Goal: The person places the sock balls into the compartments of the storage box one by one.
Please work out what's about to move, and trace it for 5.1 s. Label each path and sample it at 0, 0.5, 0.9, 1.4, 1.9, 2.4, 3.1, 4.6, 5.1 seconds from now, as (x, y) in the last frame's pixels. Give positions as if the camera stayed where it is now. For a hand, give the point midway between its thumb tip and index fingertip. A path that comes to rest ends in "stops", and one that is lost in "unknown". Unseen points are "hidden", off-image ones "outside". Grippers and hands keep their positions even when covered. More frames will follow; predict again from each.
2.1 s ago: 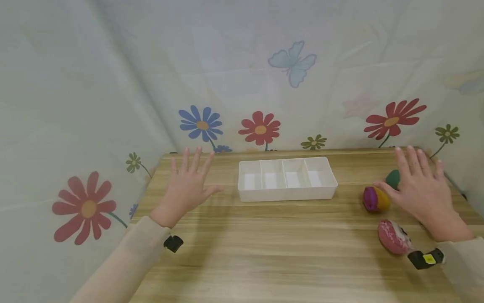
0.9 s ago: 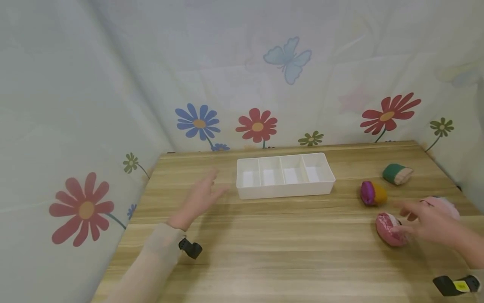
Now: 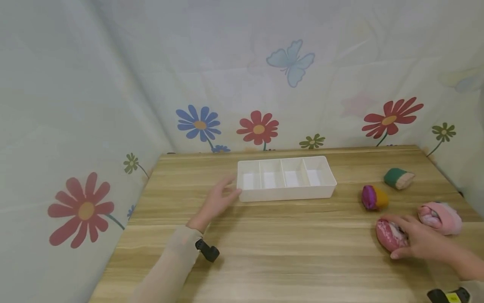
dark pink and white patterned sock ball: (392, 235) (391, 232) (390, 229) (386, 218) (373, 201) (353, 180) (330, 168) (317, 168) (316, 173)
right hand: (376, 234) (375, 231) (372, 228) (369, 217) (357, 199) (339, 180) (318, 168) (306, 169) (306, 171)

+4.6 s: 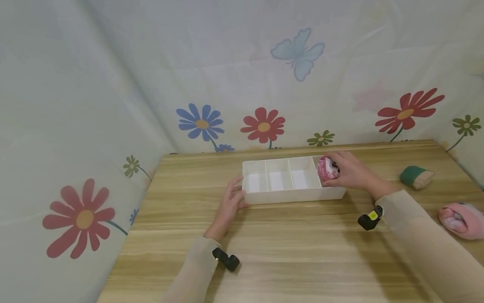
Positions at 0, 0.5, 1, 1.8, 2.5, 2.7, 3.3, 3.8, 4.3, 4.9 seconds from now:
right hand: (316, 170) (315, 171) (322, 168) (342, 168) (360, 173) (366, 175) (374, 187) (375, 194) stops

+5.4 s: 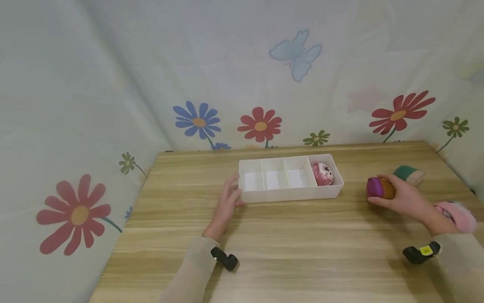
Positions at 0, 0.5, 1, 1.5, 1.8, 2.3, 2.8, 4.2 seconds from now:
purple and orange sock ball: (380, 189) (374, 184) (368, 179) (360, 173) (352, 172) (341, 171) (333, 170) (307, 168)
right hand: (364, 186) (359, 182) (353, 178) (344, 173) (337, 171) (326, 170) (319, 169) (293, 169)

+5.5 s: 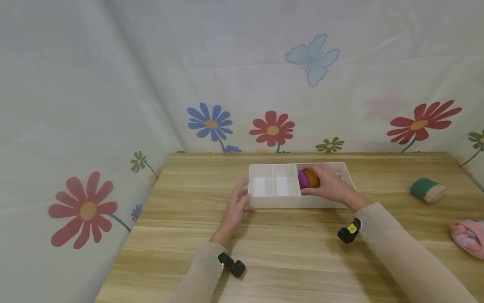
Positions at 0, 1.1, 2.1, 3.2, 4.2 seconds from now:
right hand: (295, 180) (301, 177) (318, 176) (340, 179) (372, 183)

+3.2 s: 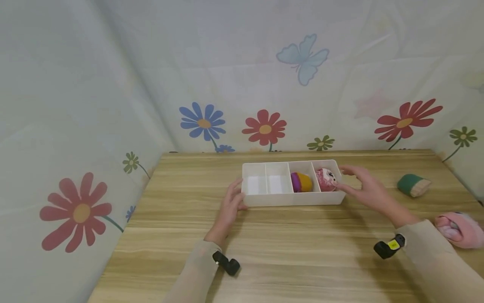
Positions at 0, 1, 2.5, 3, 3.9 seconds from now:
right hand: (331, 176) (361, 179) (419, 185) (438, 190) (447, 201)

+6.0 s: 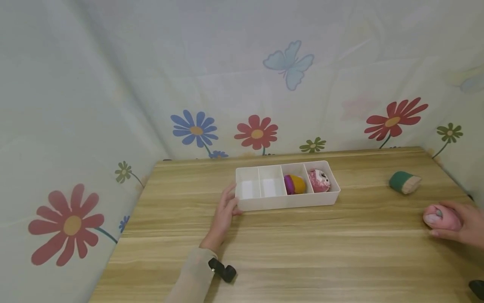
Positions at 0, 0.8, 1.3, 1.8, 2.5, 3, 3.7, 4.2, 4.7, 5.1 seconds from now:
light pink sock ball: (443, 218) (442, 217) (439, 217) (435, 213) (423, 204) (414, 200) (399, 195) (392, 193) (386, 193) (379, 192)
right hand: (425, 215) (424, 212) (422, 213) (417, 209) (401, 202) (394, 198) (381, 195) (375, 192) (368, 191) (362, 191)

